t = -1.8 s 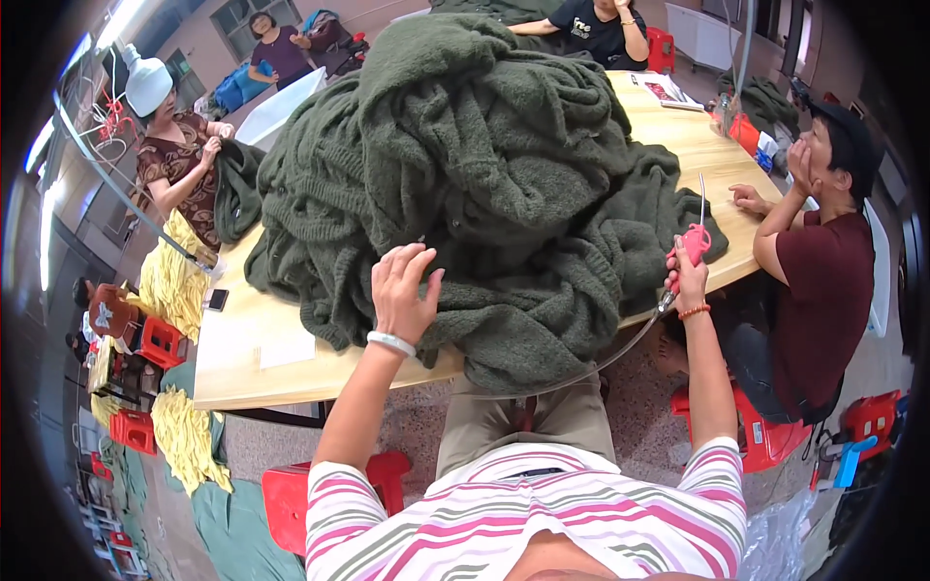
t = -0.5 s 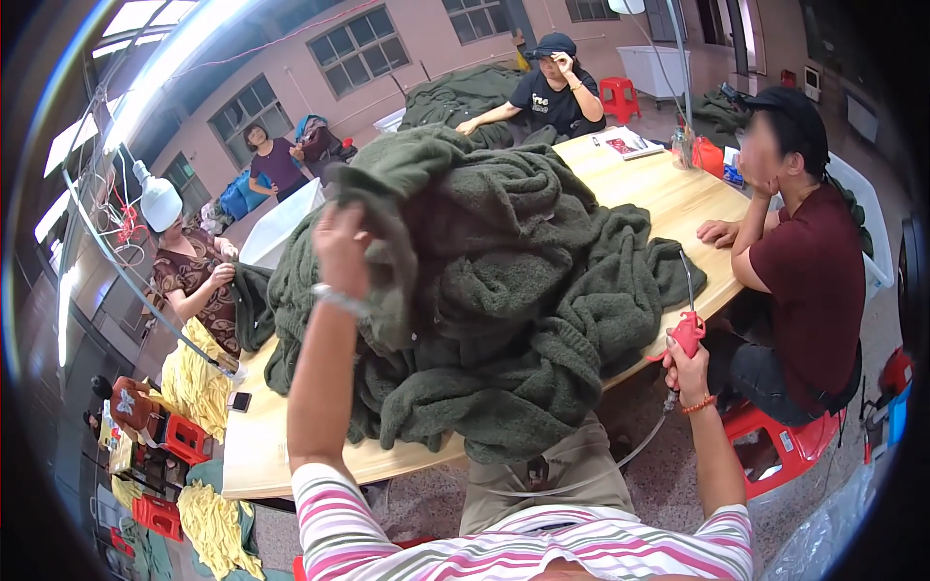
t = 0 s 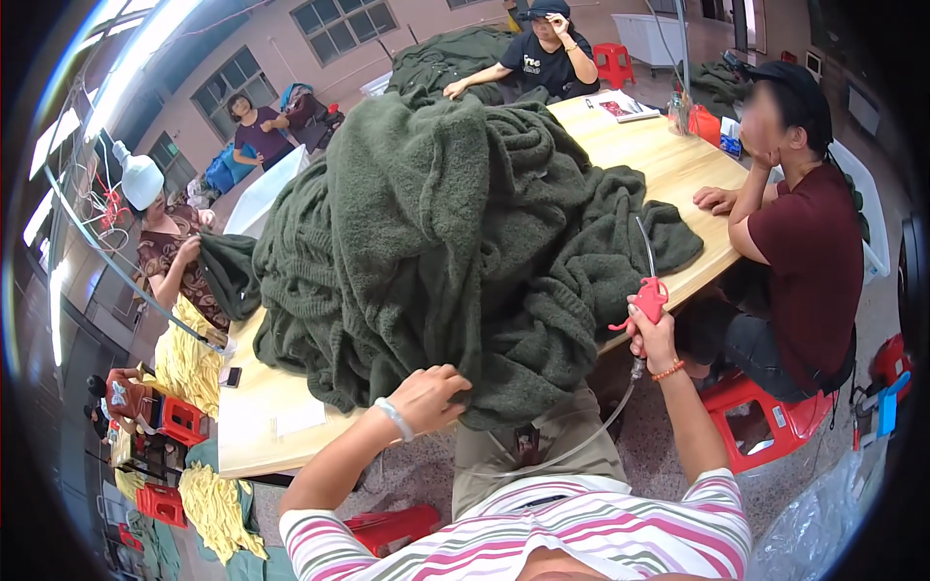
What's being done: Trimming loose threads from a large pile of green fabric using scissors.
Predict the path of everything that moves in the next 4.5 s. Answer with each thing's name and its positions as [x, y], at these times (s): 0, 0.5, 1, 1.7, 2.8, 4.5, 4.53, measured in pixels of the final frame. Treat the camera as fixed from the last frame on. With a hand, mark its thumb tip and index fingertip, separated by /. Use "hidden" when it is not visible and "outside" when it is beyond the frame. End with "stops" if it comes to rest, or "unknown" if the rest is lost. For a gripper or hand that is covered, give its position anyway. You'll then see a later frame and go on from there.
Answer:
red air blow gun: [650, 302] [669, 319] [662, 309] [655, 314] [436, 351] [429, 370] [427, 372]
green knit cardigan with buttons: [410, 232] [410, 224] [381, 208] [374, 251] [374, 263] [366, 268] [367, 267]
left hand: [456, 405]/[465, 384] [449, 201]/[441, 164] [275, 187]/[272, 191] [310, 243]/[294, 236] [330, 308]/[331, 308] [345, 340]/[350, 336] [345, 341]/[350, 337]
right hand: [632, 307]/[630, 301] [654, 323]/[652, 316] [640, 312]/[637, 306] [635, 319]/[630, 314] [436, 365]/[444, 351] [434, 386]/[442, 371] [434, 386]/[442, 372]

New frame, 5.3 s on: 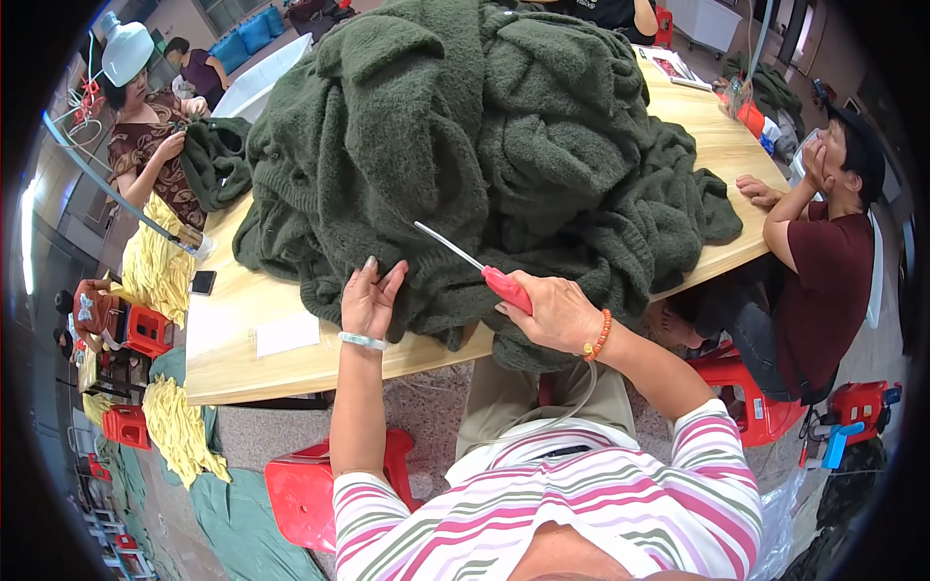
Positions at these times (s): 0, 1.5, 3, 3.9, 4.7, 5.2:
red air blow gun: [507, 288] [705, 242] [693, 237] [702, 256] [699, 243] [693, 242]
green knit cardigan with buttons: [407, 153] [473, 156] [513, 152] [529, 153] [538, 143] [509, 139]
left hand: [371, 259]/[375, 264] [613, 348]/[617, 336] [392, 174]/[388, 176] [449, 146]/[456, 151] [522, 160]/[516, 172] [388, 42]/[391, 43]
right hand: [507, 308]/[516, 290] [683, 244]/[677, 229] [677, 241]/[672, 226] [686, 261]/[681, 248] [683, 248]/[677, 235] [676, 249]/[670, 235]

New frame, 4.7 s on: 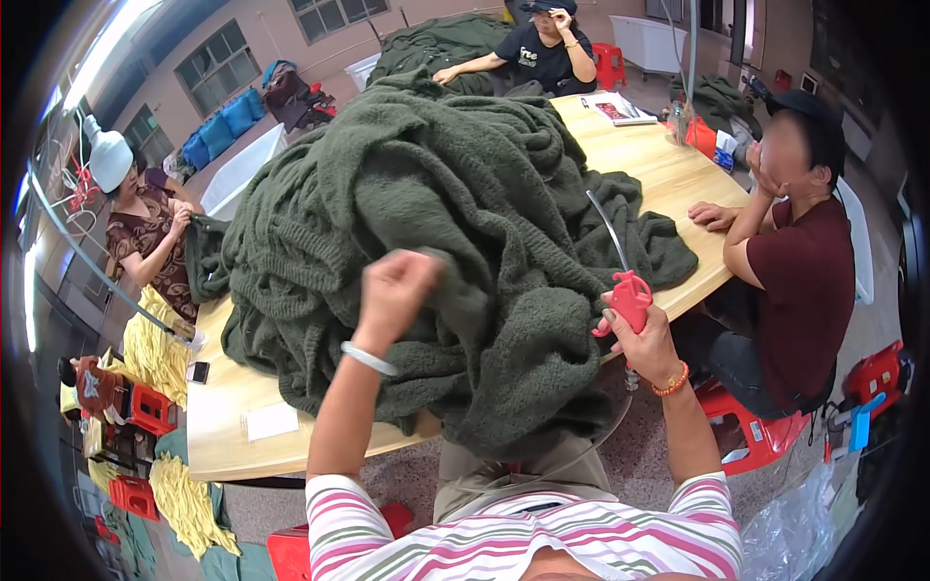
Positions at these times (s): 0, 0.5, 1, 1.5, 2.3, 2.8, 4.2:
red air blow gun: [629, 301] [624, 301] [653, 306] [608, 305] [603, 313] [581, 323] [512, 333]
green knit cardigan with buttons: [450, 240] [446, 228] [471, 209] [458, 235] [445, 245] [452, 249] [444, 235]
left hand: [433, 261]/[433, 272] [322, 156]/[326, 155] [510, 232]/[514, 209] [373, 298]/[366, 287] [362, 346]/[352, 342] [401, 331]/[431, 322] [405, 280]/[417, 271]
right hand: [610, 311]/[606, 298] [604, 313]/[600, 298] [636, 312]/[631, 301] [590, 318]/[586, 300] [583, 331]/[580, 310] [567, 338]/[561, 317] [511, 355]/[517, 333]

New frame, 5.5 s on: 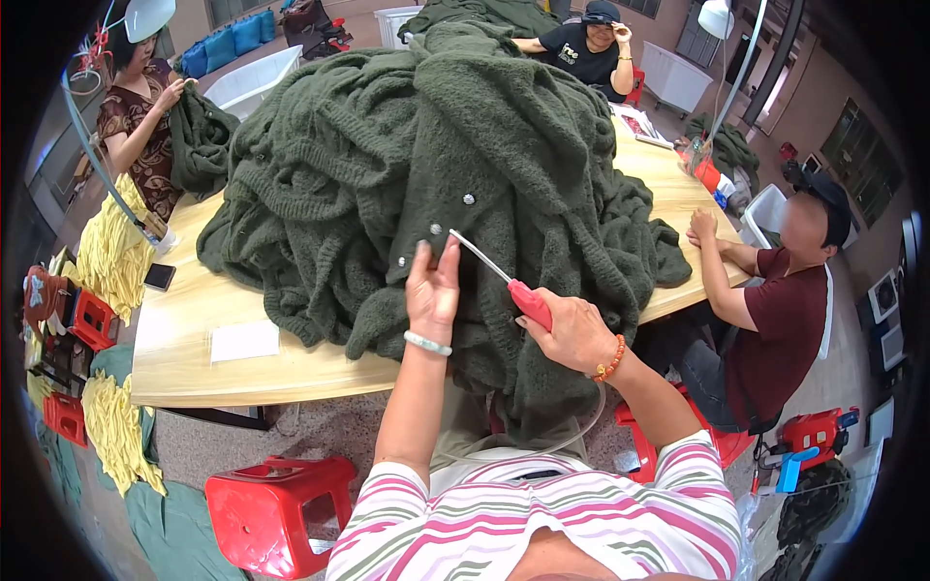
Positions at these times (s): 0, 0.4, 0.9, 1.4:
red air blow gun: [530, 304] [514, 314] stops
left hand: [417, 245]/[429, 239] [386, 257]/[394, 250] [409, 265]/[415, 259] [395, 262]/[409, 257]
right hand: [525, 321]/[533, 301] [513, 330]/[523, 316] stops

